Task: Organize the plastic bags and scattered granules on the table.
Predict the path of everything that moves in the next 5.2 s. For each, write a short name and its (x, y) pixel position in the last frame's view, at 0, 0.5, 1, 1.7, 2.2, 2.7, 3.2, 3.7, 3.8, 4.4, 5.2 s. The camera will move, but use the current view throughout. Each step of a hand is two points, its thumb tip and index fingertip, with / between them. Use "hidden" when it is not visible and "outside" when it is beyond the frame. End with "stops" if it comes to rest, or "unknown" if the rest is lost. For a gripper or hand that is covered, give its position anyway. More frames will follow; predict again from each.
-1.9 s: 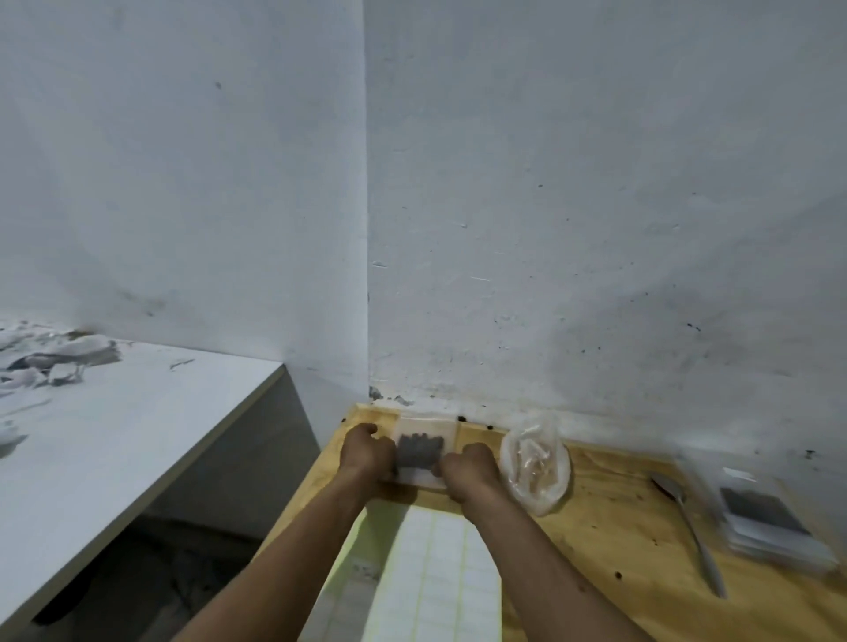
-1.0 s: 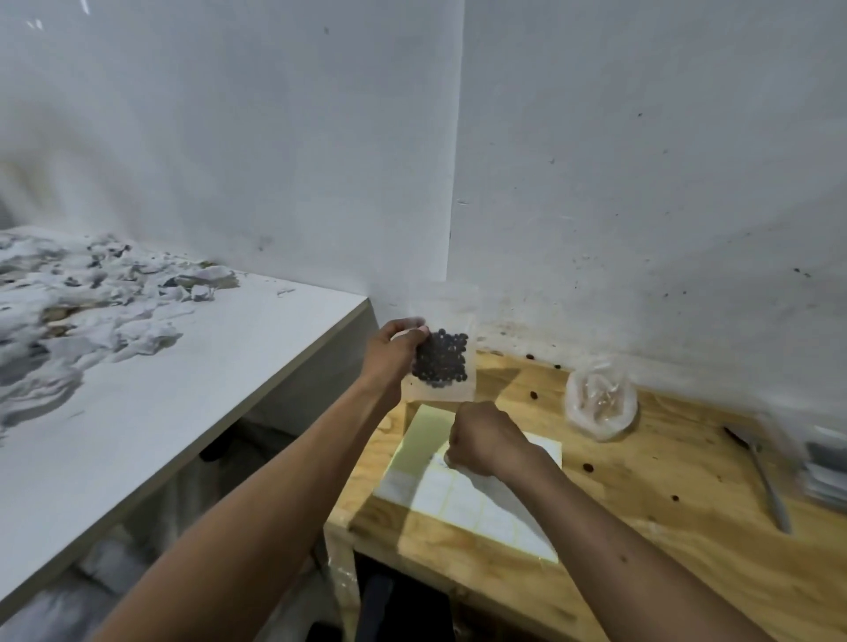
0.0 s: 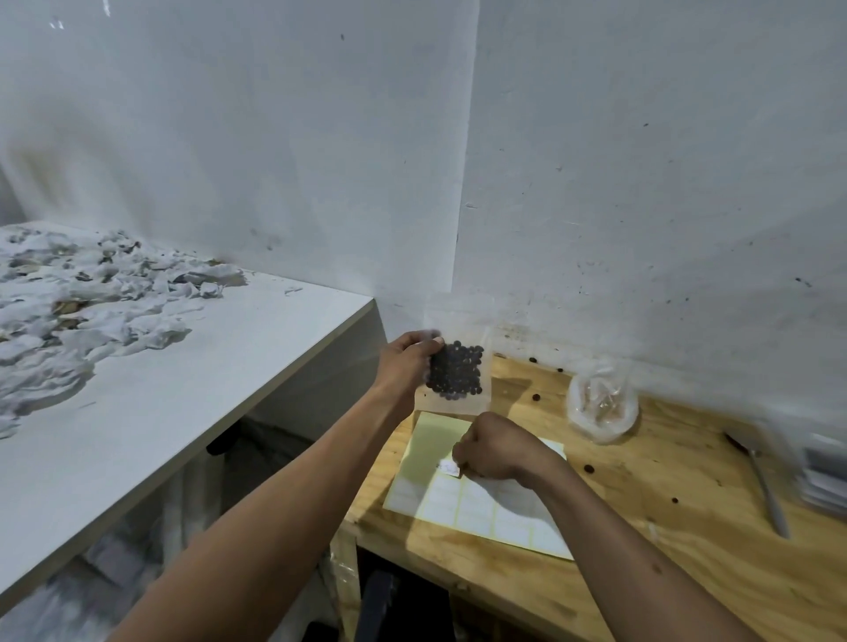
clear pouch of dark granules: (455, 369) (463, 371) (463, 375) (542, 395) (569, 405) (611, 409) (821, 445) (817, 469) (817, 469) (845, 473) (845, 473)
small white sticker label: (449, 467) (446, 463) (473, 402) (561, 347) (654, 363) (753, 380) outside outside outside (835, 432) (835, 432)
left hand: (439, 341)/(442, 338) (447, 344)/(451, 341) (459, 337)/(459, 340) (565, 344)/(561, 347) (576, 351)/(583, 359) (623, 358)/(623, 368) outside/(814, 427) outside/(845, 474) outside/(840, 469) (531, 359)/(505, 349) (508, 374)/(480, 354)
right hand: (460, 453)/(471, 471) (460, 469)/(453, 455) (484, 408)/(487, 398) (565, 343)/(579, 342) (595, 353)/(598, 364) (637, 403)/(646, 405) outside outside outside (636, 341)/(627, 336) (543, 353)/(540, 355)

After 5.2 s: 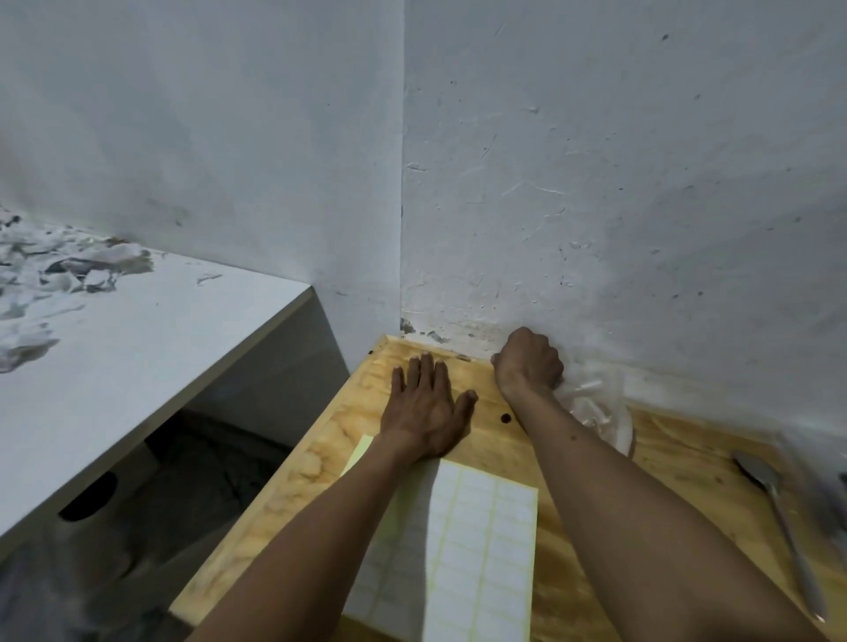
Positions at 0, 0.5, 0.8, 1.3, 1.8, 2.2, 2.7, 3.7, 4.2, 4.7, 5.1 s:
crumpled translucent plastic bag: (596, 413) (596, 413) (596, 413) (596, 413) (596, 413) (596, 413) (596, 413) (596, 413) (702, 460) (716, 461) (716, 461)
dark granule: (506, 418) (506, 418) (506, 418) (506, 418) (506, 418) (478, 433) hidden hidden hidden hidden hidden
left hand: (471, 389)/(438, 359) (469, 391)/(439, 360) (470, 391)/(440, 359) (471, 390)/(440, 359) (470, 391)/(440, 360) (469, 391)/(440, 361) (475, 393)/(446, 358) (554, 429)/(519, 387) stops
right hand: (514, 358)/(511, 359) (550, 348)/(540, 343) (525, 372)/(545, 387) (543, 372)/(533, 368) (500, 426)/(503, 423) (474, 434)/(475, 422) (573, 408)/(574, 442) (751, 436)/(738, 481) (716, 447)/(748, 490) (599, 469)/(602, 468) (614, 470)/(624, 482)

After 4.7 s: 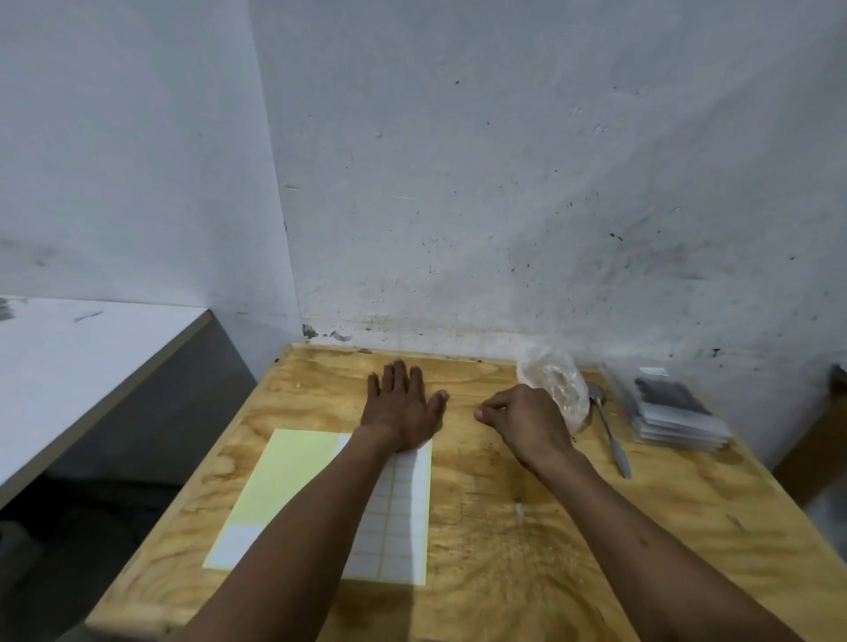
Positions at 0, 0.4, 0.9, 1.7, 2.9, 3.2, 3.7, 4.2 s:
crumpled translucent plastic bag: (555, 387) (555, 387) (555, 387) (555, 387) (553, 390) (550, 338) outside outside
left hand: (441, 392)/(413, 365) (441, 392)/(413, 365) (441, 393)/(413, 367) (440, 393)/(414, 370) (561, 427)/(571, 385) (561, 370)/(553, 355) outside outside
right hand: (475, 411)/(480, 411) (487, 410)/(497, 418) (529, 417)/(532, 429) (533, 465)/(531, 467) (622, 431)/(621, 441) (678, 469)/(683, 473) outside outside

